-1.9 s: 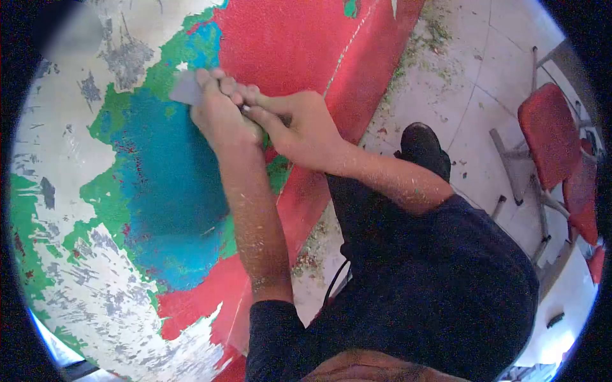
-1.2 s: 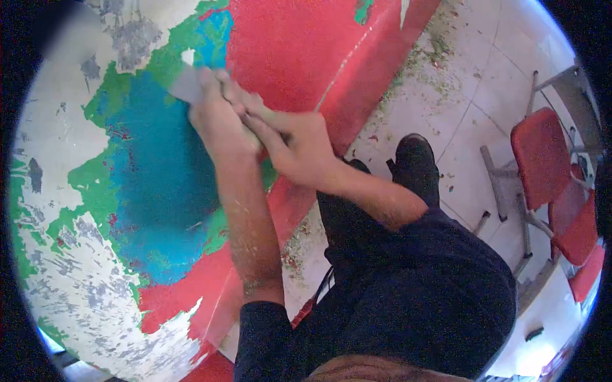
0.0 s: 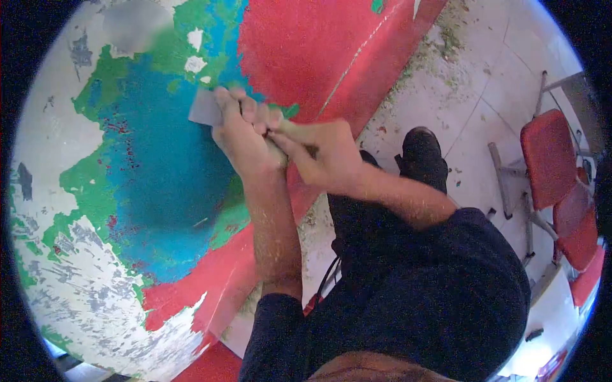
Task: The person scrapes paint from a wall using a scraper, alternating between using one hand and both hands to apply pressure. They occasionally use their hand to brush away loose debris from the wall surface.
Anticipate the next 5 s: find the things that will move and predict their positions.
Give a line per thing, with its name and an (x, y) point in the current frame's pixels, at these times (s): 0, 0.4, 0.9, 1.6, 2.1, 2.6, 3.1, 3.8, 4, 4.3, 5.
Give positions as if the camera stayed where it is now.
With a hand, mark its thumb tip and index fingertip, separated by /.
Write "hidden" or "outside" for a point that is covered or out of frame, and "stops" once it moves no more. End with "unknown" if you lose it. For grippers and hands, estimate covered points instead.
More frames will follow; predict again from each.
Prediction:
metal paint scraper: (206, 108) (197, 109) (196, 102) (203, 105) (176, 87) (191, 89) (224, 101) (197, 76) (219, 97) (210, 82) (211, 82)
left hand: (208, 86)/(232, 89) (205, 88)/(228, 90) (214, 87)/(235, 91) (213, 82)/(236, 89) (199, 72)/(224, 74) (212, 75)/(237, 82) (227, 75)/(250, 82) (219, 68)/(240, 74) (227, 77)/(246, 82) (230, 67)/(241, 70) (224, 55)/(240, 61)
right hand: (278, 140)/(268, 126) (277, 143)/(274, 138) (276, 141)/(269, 125) (272, 136)/(264, 120) (268, 130)/(258, 113) (274, 131)/(264, 118) (284, 133)/(276, 118) (280, 122)/(271, 105) (283, 136)/(273, 122) (288, 121)/(277, 105) (283, 120)/(277, 112)

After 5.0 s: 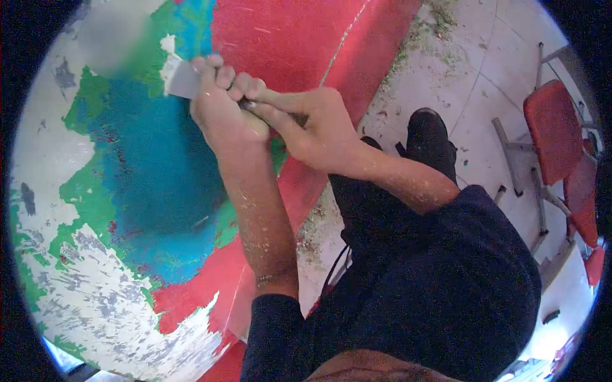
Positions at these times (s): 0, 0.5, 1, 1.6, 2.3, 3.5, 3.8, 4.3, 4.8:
metal paint scraper: (185, 81) (156, 67) (152, 80) (167, 78) (174, 68) (194, 55) (196, 40) (197, 11) outside
left hand: (196, 54)/(212, 57) (185, 53)/(210, 58) (170, 56)/(192, 61) (192, 58)/(206, 57) (187, 42)/(204, 42) (200, 30)/(220, 37) (206, 16)/(226, 22) outside outside
right hand: (258, 107)/(254, 100) (248, 100)/(238, 90) (239, 107)/(230, 100) (256, 109)/(250, 100) (255, 90)/(253, 88) (265, 78)/(262, 82) (266, 64)/(258, 64) (281, 41)/(273, 42) (285, 24)/(278, 32)

